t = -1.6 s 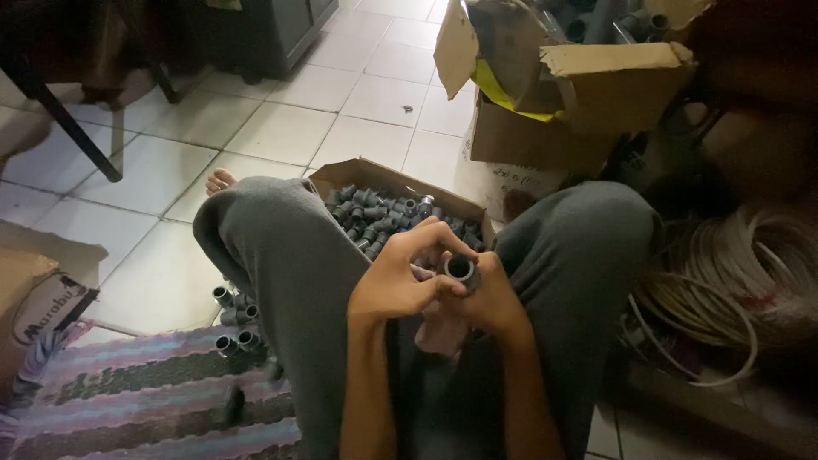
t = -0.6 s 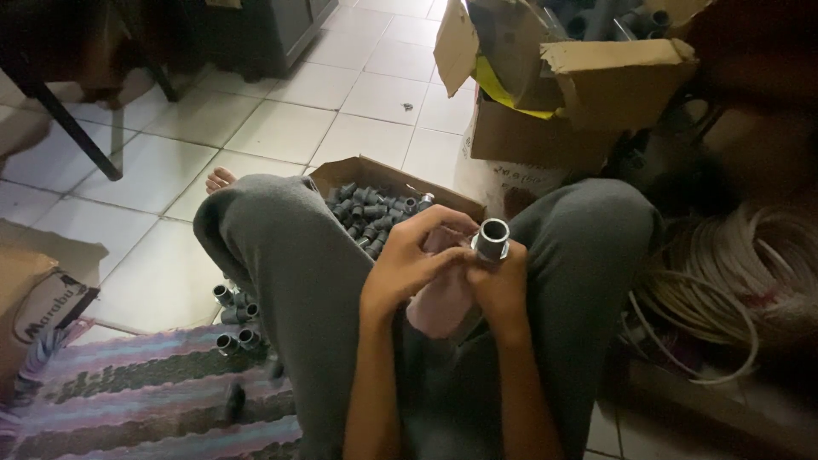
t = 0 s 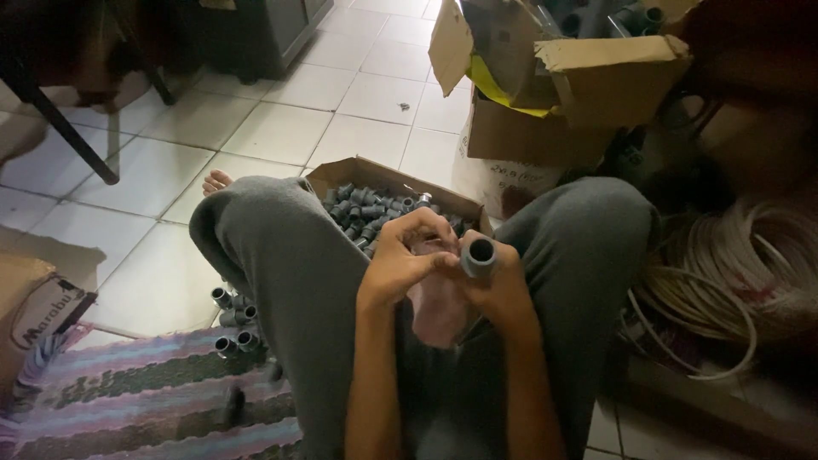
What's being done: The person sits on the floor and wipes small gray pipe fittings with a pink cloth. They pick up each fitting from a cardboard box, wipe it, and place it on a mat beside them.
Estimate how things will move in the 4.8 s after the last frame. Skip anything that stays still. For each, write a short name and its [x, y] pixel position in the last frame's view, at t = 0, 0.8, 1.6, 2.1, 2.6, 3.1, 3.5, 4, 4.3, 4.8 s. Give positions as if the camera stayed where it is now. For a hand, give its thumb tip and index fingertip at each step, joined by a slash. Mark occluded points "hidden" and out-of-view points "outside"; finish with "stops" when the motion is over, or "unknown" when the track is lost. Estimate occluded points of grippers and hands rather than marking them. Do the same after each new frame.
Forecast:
pink cloth: [438, 302] [449, 319] [457, 273] [469, 264] [470, 264] [466, 286] [465, 286] [467, 286] [465, 286] [473, 264]
gray straight pipe fitting: [479, 256] [463, 255] [430, 205] [444, 235] [430, 244] [431, 243] [427, 235] [424, 237] [419, 239] [420, 232]
left hand: [465, 259]/[452, 239] [467, 276]/[481, 235] [423, 205]/[411, 178] [478, 235]/[474, 225] [473, 242]/[474, 227] [473, 238]/[477, 226] [454, 214]/[470, 205] [465, 227]/[469, 221] [456, 230]/[462, 226] [460, 214]/[457, 214]
right hand: [438, 264]/[457, 270] [439, 268]/[467, 279] [465, 241]/[478, 202] [471, 241]/[492, 203] [454, 253]/[473, 210] [480, 235]/[478, 239] [475, 229]/[480, 233] [481, 228]/[468, 230] [461, 236]/[460, 228] [460, 234]/[467, 225]

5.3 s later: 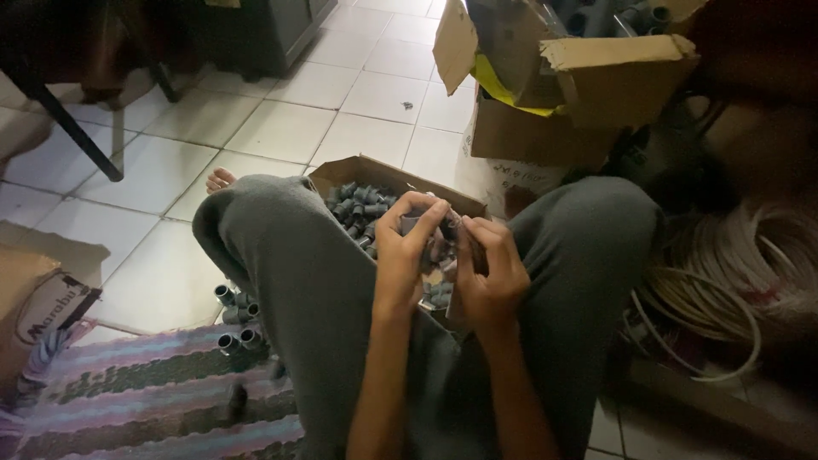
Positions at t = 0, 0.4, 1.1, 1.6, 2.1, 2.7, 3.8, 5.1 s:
pink cloth: [470, 259] [467, 258] [450, 297] [451, 291] [444, 274] [465, 278] [469, 296] [429, 238]
gray straight pipe fitting: [414, 225] [407, 211] [416, 212] [427, 212] [427, 207] [442, 206] [483, 228] [470, 241]
left hand: [441, 201]/[441, 209] [386, 193]/[391, 171] [394, 192]/[397, 173] [398, 192]/[400, 171] [410, 196]/[405, 173] [432, 198]/[418, 186] [451, 232]/[467, 240] [378, 213]/[392, 233]
right hand: [459, 231]/[463, 224] [445, 241]/[450, 239] [432, 243]/[427, 233] [440, 232]/[446, 230] [452, 233]/[454, 215] [465, 228]/[465, 220] [520, 222]/[502, 206] [493, 242]/[481, 223]

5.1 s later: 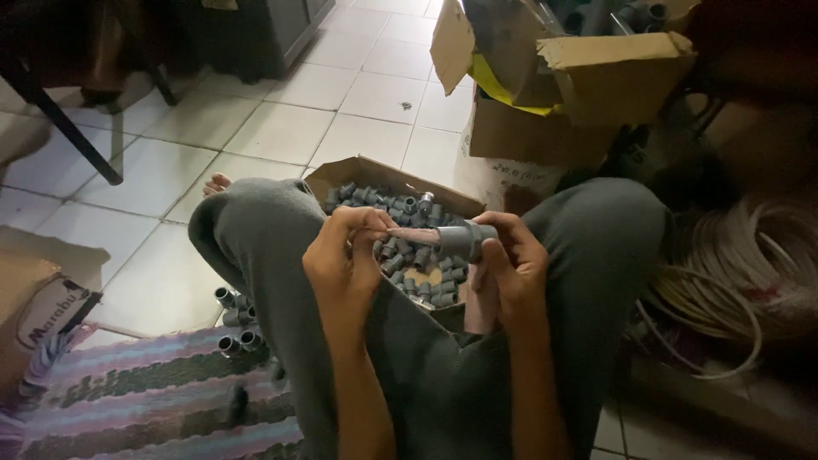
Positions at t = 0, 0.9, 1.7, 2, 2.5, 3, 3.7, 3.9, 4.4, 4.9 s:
pink cloth: [422, 238] [323, 292] [353, 201] [409, 250] [413, 247] [404, 278] [410, 274] [401, 274] [433, 287] [431, 264]
gray straight pipe fitting: [465, 240] [485, 254] [41, 364] [128, 366] [207, 368] [251, 369] stops
gray elbow pipe fitting: hidden hidden hidden hidden hidden hidden [444, 187] [465, 206] [502, 233] [491, 204]
left hand: [371, 213]/[385, 233] [213, 253]/[193, 276] [369, 284]/[363, 265] [407, 250]/[407, 228] [415, 247]/[414, 223] [405, 220]/[409, 216] [394, 204]/[393, 207] [393, 207]/[396, 209] [431, 229]/[423, 212] [414, 216]/[396, 219]
right hand: [486, 241]/[475, 222] [513, 257]/[489, 234] [75, 390]/[47, 333] [120, 375]/[106, 381] [120, 398]/[120, 393] [475, 195]/[482, 203] [426, 183]/[447, 180] [496, 176]/[442, 187] [517, 188]/[483, 227] [529, 184]/[486, 177]

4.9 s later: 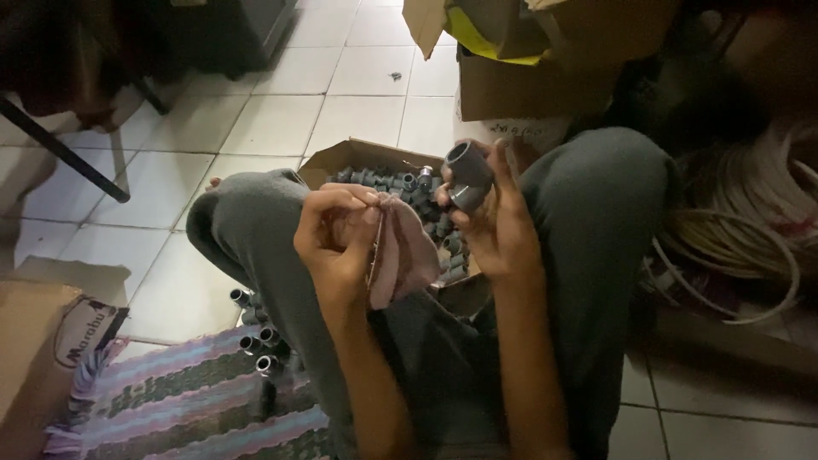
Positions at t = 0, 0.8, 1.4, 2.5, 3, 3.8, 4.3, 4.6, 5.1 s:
pink cloth: [401, 252] [399, 250] [390, 249] [392, 314] [441, 374] [459, 355] [442, 329] [399, 282] [404, 276]
gray elbow pipe fitting: [468, 176] [502, 199] [480, 214] [455, 222] [449, 211] [433, 223] [472, 186] [452, 197] [430, 199]
left hand: [376, 203]/[358, 210] [378, 189]/[366, 202] [373, 188]/[363, 202] [395, 292]/[387, 319] [437, 322]/[458, 331] [474, 298]/[488, 318] [421, 272]/[440, 277] [395, 222]/[385, 222] [404, 200]/[375, 198]
right hand: [505, 149]/[459, 147] [527, 165]/[488, 197] [500, 184]/[463, 216] [470, 205]/[434, 228] [442, 203]/[431, 222] [416, 223]/[427, 234] [467, 191]/[466, 171] [439, 206]/[444, 165] [424, 205]/[438, 179]

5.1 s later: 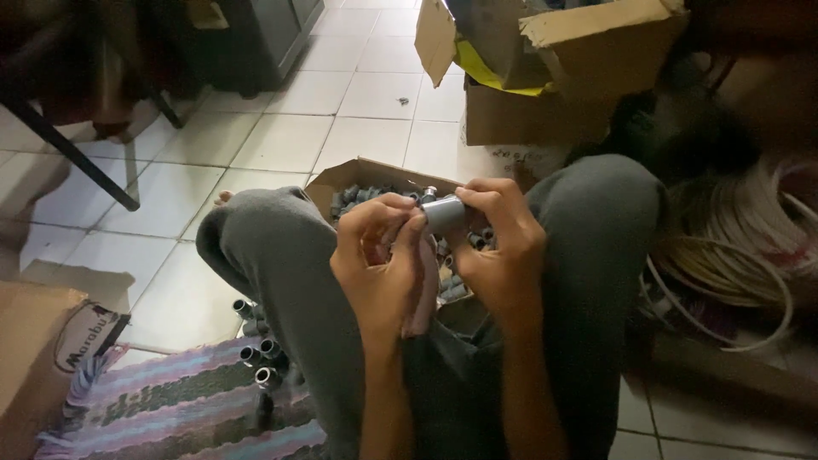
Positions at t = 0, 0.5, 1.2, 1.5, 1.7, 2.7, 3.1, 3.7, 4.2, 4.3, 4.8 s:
pink cloth: [421, 284] [426, 274] [440, 272] [444, 275] [430, 260] [444, 274] [448, 267] [451, 256] [440, 268] [439, 263] [446, 271]
gray elbow pipe fitting: [445, 215] [452, 211] [472, 211] [473, 213] [463, 213] [457, 217] [464, 207] [474, 212] [447, 210] [421, 196] [427, 192]
left hand: [422, 214]/[397, 211] [430, 228]/[404, 185] [434, 216]/[434, 187] [465, 243]/[436, 186] [426, 228]/[425, 195] [460, 237]/[472, 212] [458, 215]/[463, 210] [474, 239]/[489, 216] [431, 206]/[449, 213] [392, 200]/[414, 211] [407, 185]/[428, 207]
right hand: [439, 219]/[454, 196] [449, 218]/[459, 192] [470, 216]/[474, 182] [467, 226]/[468, 195] [455, 230]/[455, 192] [459, 239]/[450, 182] [463, 230]/[451, 173] [472, 228]/[455, 182] [430, 249]/[446, 166] [452, 222]/[460, 166] [437, 201]/[445, 180]

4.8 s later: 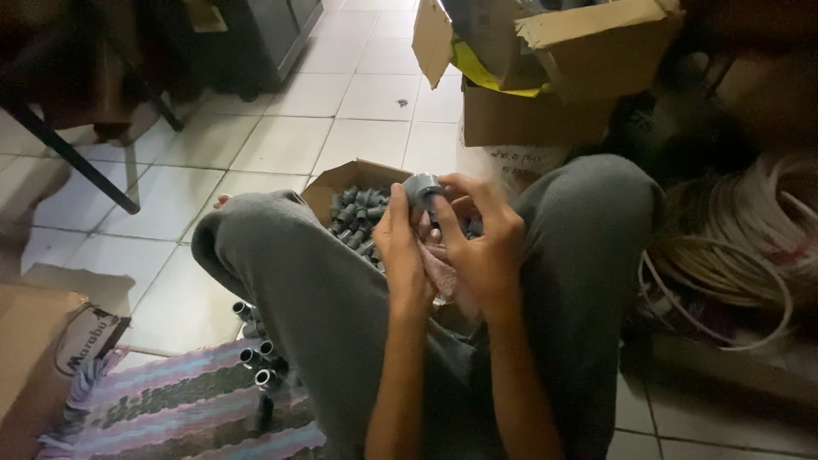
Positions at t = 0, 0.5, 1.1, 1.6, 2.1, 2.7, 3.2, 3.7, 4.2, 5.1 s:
pink cloth: [442, 271] [453, 277] [438, 281] [441, 264] [427, 269] [442, 264] [422, 245] [418, 246] [378, 271] [418, 266]
gray elbow pipe fitting: [423, 193] [442, 195] [442, 199] [461, 197] [457, 199] [455, 200] [463, 191] [458, 200] [457, 216] [430, 216]
left hand: [404, 185]/[425, 208] [425, 185]/[439, 211] [443, 204]/[442, 222] [447, 216]/[440, 188] [433, 208]/[444, 201] [460, 216]/[458, 196] [437, 215]/[439, 192] [439, 226]/[442, 195] [476, 245]/[467, 187] [349, 221]/[373, 170]
right hand: [433, 202]/[441, 180] [469, 187]/[464, 179] [462, 210]/[461, 184] [476, 207]/[477, 188] [474, 212]/[478, 188] [481, 213]/[474, 193] [484, 201]/[486, 180] [475, 206]/[478, 182] [459, 220]/[454, 202] [458, 208]/[436, 192]

